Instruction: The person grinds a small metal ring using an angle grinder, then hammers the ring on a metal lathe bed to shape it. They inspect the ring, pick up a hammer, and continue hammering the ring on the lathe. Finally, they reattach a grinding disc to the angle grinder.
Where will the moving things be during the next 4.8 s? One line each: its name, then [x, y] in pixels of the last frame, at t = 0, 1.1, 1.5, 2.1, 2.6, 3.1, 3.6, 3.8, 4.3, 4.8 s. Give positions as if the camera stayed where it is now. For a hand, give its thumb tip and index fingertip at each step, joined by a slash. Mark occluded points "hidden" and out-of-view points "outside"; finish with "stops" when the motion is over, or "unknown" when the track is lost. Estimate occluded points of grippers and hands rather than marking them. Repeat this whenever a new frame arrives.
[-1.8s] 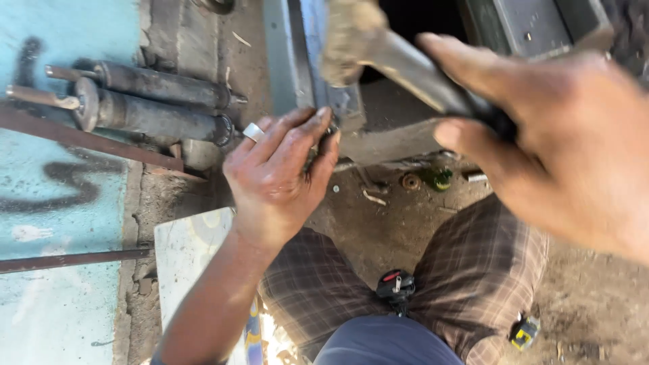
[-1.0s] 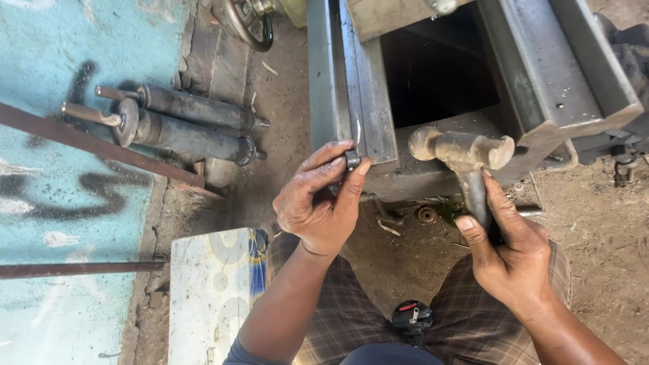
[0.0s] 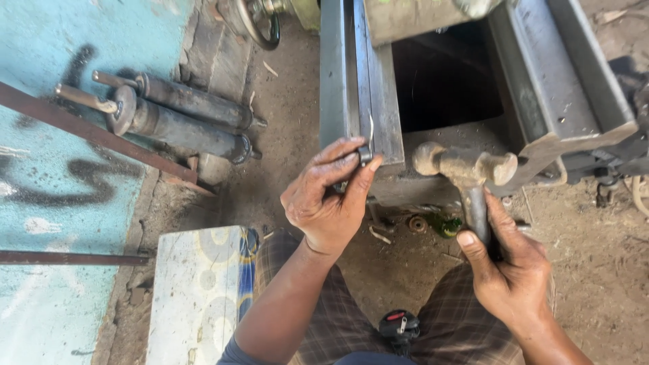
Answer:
ball-peen hammer: [473, 198] [516, 151] [482, 148] [439, 146] [435, 146] [468, 142] [494, 163] [443, 144] [415, 144] [419, 130]
small metal ring with curved prong: [365, 153] [391, 158] [390, 165] [401, 168] stops
left hand: [380, 161]/[355, 163] [391, 167]/[387, 171] [388, 168]/[382, 179] [399, 175]/[396, 171] [398, 169]/[393, 172] [389, 170]/[393, 173] [394, 171]/[391, 174] [394, 173]/[390, 177] [396, 166]/[383, 185] [399, 167]/[382, 189]
right hand: [466, 238]/[492, 195] [534, 213]/[547, 130] unknown

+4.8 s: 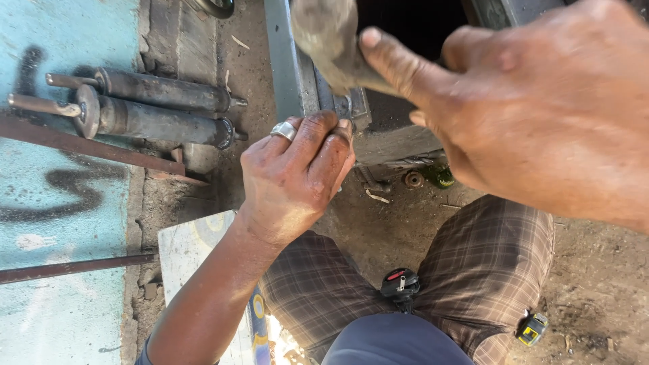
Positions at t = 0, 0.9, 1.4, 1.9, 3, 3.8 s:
ball-peen hammer: [363, 73] [353, 92] [364, 93] [359, 66] [405, 67] [415, 208]
small metal ring with curved prong: [350, 123] [346, 122] [350, 121] [347, 119] [337, 127] [289, 100]
left hand: [349, 120]/[334, 147] [335, 117]/[329, 149] [342, 117]/[329, 149] [347, 119]/[333, 149] [340, 137]/[327, 140] [306, 107]/[278, 113]
right hand: [444, 122]/[368, 27] [438, 139]/[362, 46] [441, 142]/[370, 42] [432, 122]/[370, 36] [428, 129]/[406, 39] [442, 220]/[409, 200]

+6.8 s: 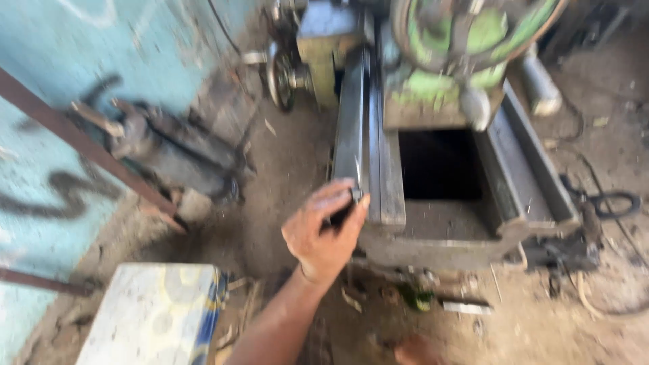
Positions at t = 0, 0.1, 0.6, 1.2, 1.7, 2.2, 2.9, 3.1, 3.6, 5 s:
ball-peen hammer: hidden [394, 350] [389, 349] [388, 348] [389, 348] [389, 350] [390, 350] [390, 349] [390, 350] [430, 218]
small metal ring with curved prong: [356, 194] [357, 195] [356, 190] [356, 190] [306, 178] [301, 184] [300, 189] [300, 190] [327, 200] [392, 231]
left hand: [366, 197]/[349, 199] [366, 198]/[348, 198] [367, 196]/[350, 197] [367, 198]/[351, 198] [297, 183]/[313, 186] [293, 187]/[308, 187] [292, 193]/[307, 192] [293, 194]/[308, 192] [324, 210]/[328, 201] [394, 232]/[385, 242]
right hand: [409, 358]/[410, 364] [409, 363]/outside outside outside [411, 363]/outside [411, 361]/outside [410, 361]/outside [409, 360]/outside [413, 364]/[402, 358] [468, 255]/[441, 200]

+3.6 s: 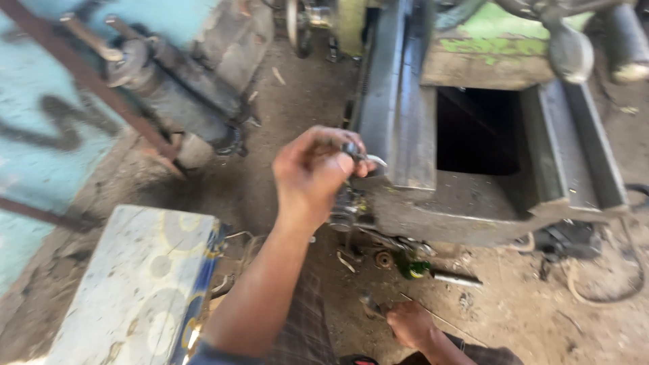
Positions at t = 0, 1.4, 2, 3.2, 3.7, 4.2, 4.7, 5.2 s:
ball-peen hammer: [379, 310] [471, 187] [471, 181] [466, 189] [476, 190] [464, 202] [466, 202] [412, 309]
small metal ring with curved prong: [353, 152] [423, 196] [430, 191] [430, 192] [433, 191] [430, 199] [354, 201] [290, 202]
left hand: [349, 163]/[353, 153] [426, 197]/[413, 207] [429, 198]/[415, 207] [428, 199]/[413, 210] [433, 201]/[418, 209] [434, 200]/[420, 208] [431, 200]/[417, 208] [296, 217]/[285, 202]
right hand: [400, 326]/[390, 319] [502, 231]/[481, 167] [493, 229]/[479, 158] [491, 244]/[472, 169] [498, 246]/[484, 175] [490, 258]/[472, 184] [484, 251]/[475, 184] [435, 336]/[423, 317]

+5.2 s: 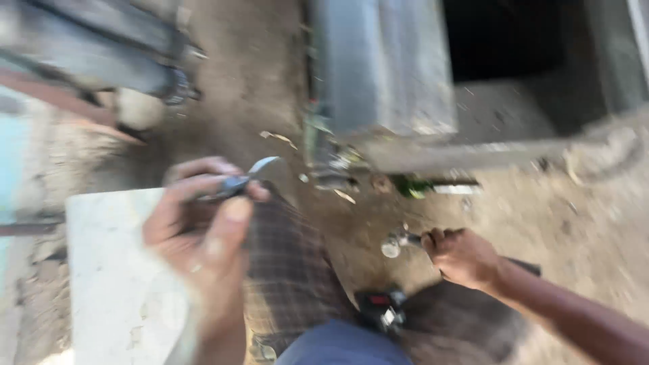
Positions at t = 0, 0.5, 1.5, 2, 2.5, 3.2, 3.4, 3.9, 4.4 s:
ball-peen hammer: [414, 240] [374, 202] [389, 205] [398, 206] [398, 206] [398, 206] [398, 206] [398, 206] hidden
small metal ring with curved prong: [234, 186] [191, 117] hidden hidden hidden hidden hidden hidden hidden
left hand: [248, 205]/[227, 186] [192, 130]/[182, 120] unknown
right hand: [439, 253]/[425, 238] [389, 220]/[388, 218] unknown

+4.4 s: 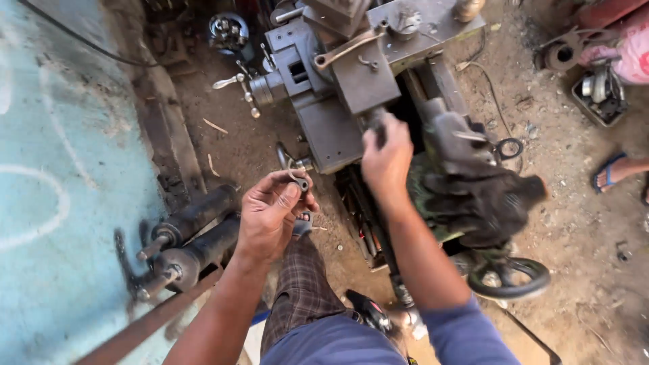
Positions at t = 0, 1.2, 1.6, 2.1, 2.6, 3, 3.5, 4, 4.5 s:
small metal ring with curved prong: [301, 184] [347, 197] [357, 211] [349, 215] [338, 216] [335, 215] [339, 212] [351, 215] [311, 222]
dark metal ring with curved fork: [369, 64] [354, 200] [363, 216] [354, 221] [344, 224] [338, 222] [340, 219] [354, 222] [307, 232]
left hand: [297, 190]/[303, 179] [344, 199]/[355, 190] [353, 212]/[365, 204] [346, 217]/[359, 209] [338, 219]/[349, 210] [333, 218]/[345, 209] [335, 212]/[347, 205] [343, 211]/[350, 203] [308, 227]/[325, 217]
right hand: [370, 135]/[380, 118] [342, 194]/[360, 185] [355, 210]/[371, 203] [350, 216]/[363, 209] [343, 220]/[349, 211] [340, 219]/[343, 209] [335, 211]/[341, 201] [337, 207]/[348, 204] [308, 221]/[314, 217]

